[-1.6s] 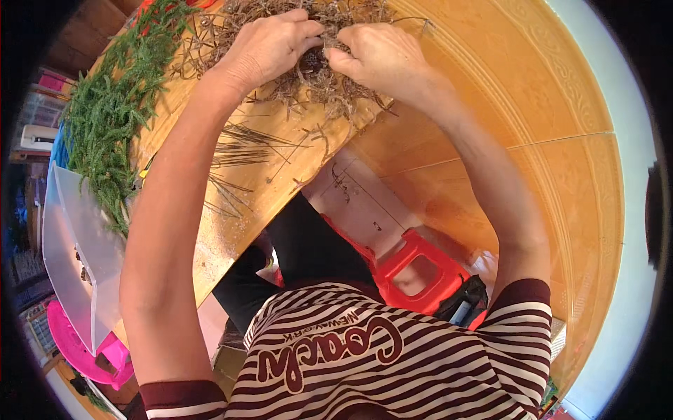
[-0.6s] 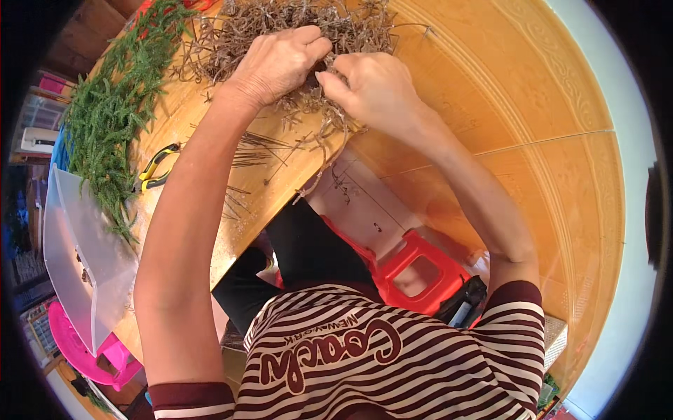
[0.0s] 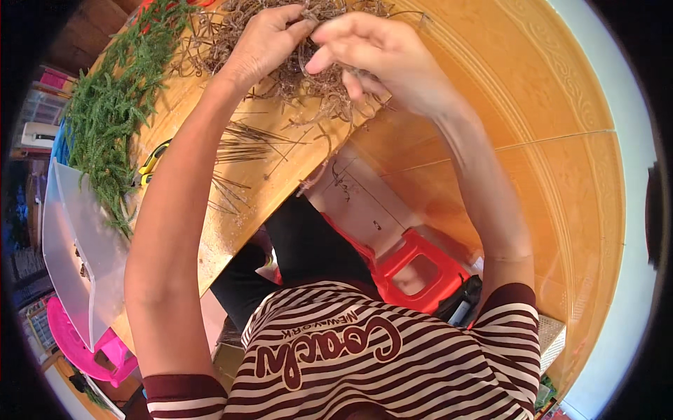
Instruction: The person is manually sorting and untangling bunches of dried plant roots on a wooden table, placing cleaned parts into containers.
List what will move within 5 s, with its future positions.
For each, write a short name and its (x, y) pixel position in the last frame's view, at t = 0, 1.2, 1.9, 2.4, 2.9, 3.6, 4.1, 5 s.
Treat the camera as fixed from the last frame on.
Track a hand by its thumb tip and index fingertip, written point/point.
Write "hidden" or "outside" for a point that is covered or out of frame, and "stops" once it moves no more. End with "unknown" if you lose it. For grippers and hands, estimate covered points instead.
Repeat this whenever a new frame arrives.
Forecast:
tangled bunch of dried brown roots: (300, 44) (292, 41) (292, 45) (290, 47) (281, 40) (295, 45) (292, 48) (290, 50)
left hand: (310, 20)/(310, 23) (298, 33)/(297, 34) (307, 46)/(315, 30) (305, 52)/(305, 43) (291, 36)/(293, 31) (320, 24)/(319, 32) (313, 21)/(314, 30) (312, 21)/(314, 24)
right hand: (335, 40)/(327, 60) (314, 52)/(328, 46) (320, 51)/(331, 65) (319, 58)/(335, 73) (320, 72)/(341, 88) (329, 67)/(333, 60) (315, 59)/(314, 45) (298, 55)/(306, 62)

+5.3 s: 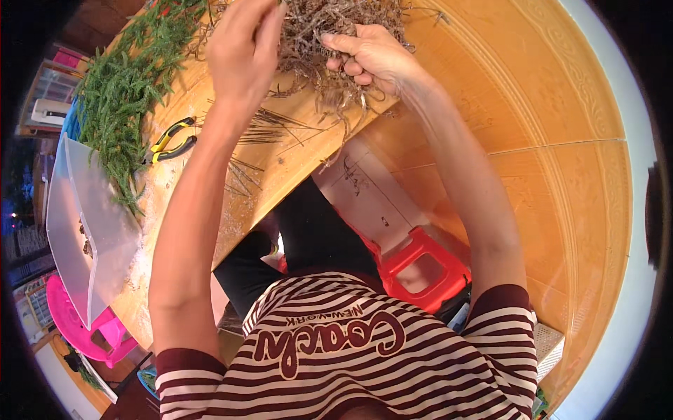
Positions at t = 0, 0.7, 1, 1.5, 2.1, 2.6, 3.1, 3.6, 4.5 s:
tangled bunch of dried brown roots: (316, 40) (312, 35) (311, 28) (304, 26) (306, 27) (314, 28) (316, 32) (307, 18) (309, 23)
left hand: (287, 8)/(282, 0) (333, 95)/(332, 79) (353, 111)/(354, 95) (66, 192)/(57, 189) (227, 107)/(228, 97) (324, 42)/(313, 47) (316, 51)/(313, 50) (346, 65)/(354, 55) (341, 60)/(349, 53)
right hand: (325, 38)/(327, 47) (330, 40)/(338, 47) (341, 37)/(347, 44) (346, 37)/(352, 42) (342, 41)/(348, 48) (343, 50)/(340, 54) (357, 52)/(353, 59) (356, 59)/(351, 64) (372, 96)/(366, 105)

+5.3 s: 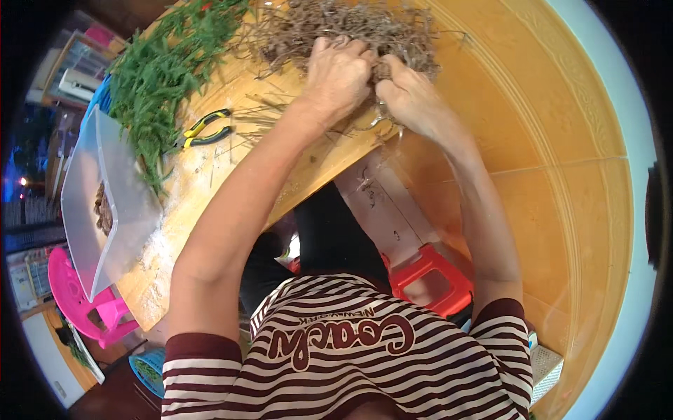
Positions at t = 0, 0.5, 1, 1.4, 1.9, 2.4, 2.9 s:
tangled bunch of dried brown roots: (355, 42) (340, 32) (341, 35) (336, 30) (356, 39) (353, 47) (358, 46)
left hand: (364, 70)/(371, 59) (380, 77)/(377, 67) (377, 74)/(376, 65) (378, 73)/(376, 66) (370, 69)/(370, 61) (355, 74)/(365, 67) (358, 78)/(371, 68)
right hand: (389, 84)/(388, 74) (399, 65)/(394, 65) (406, 83)/(417, 73) (396, 56)/(399, 72) (392, 53)/(391, 75) (373, 72)/(382, 95) (377, 83)/(389, 91)

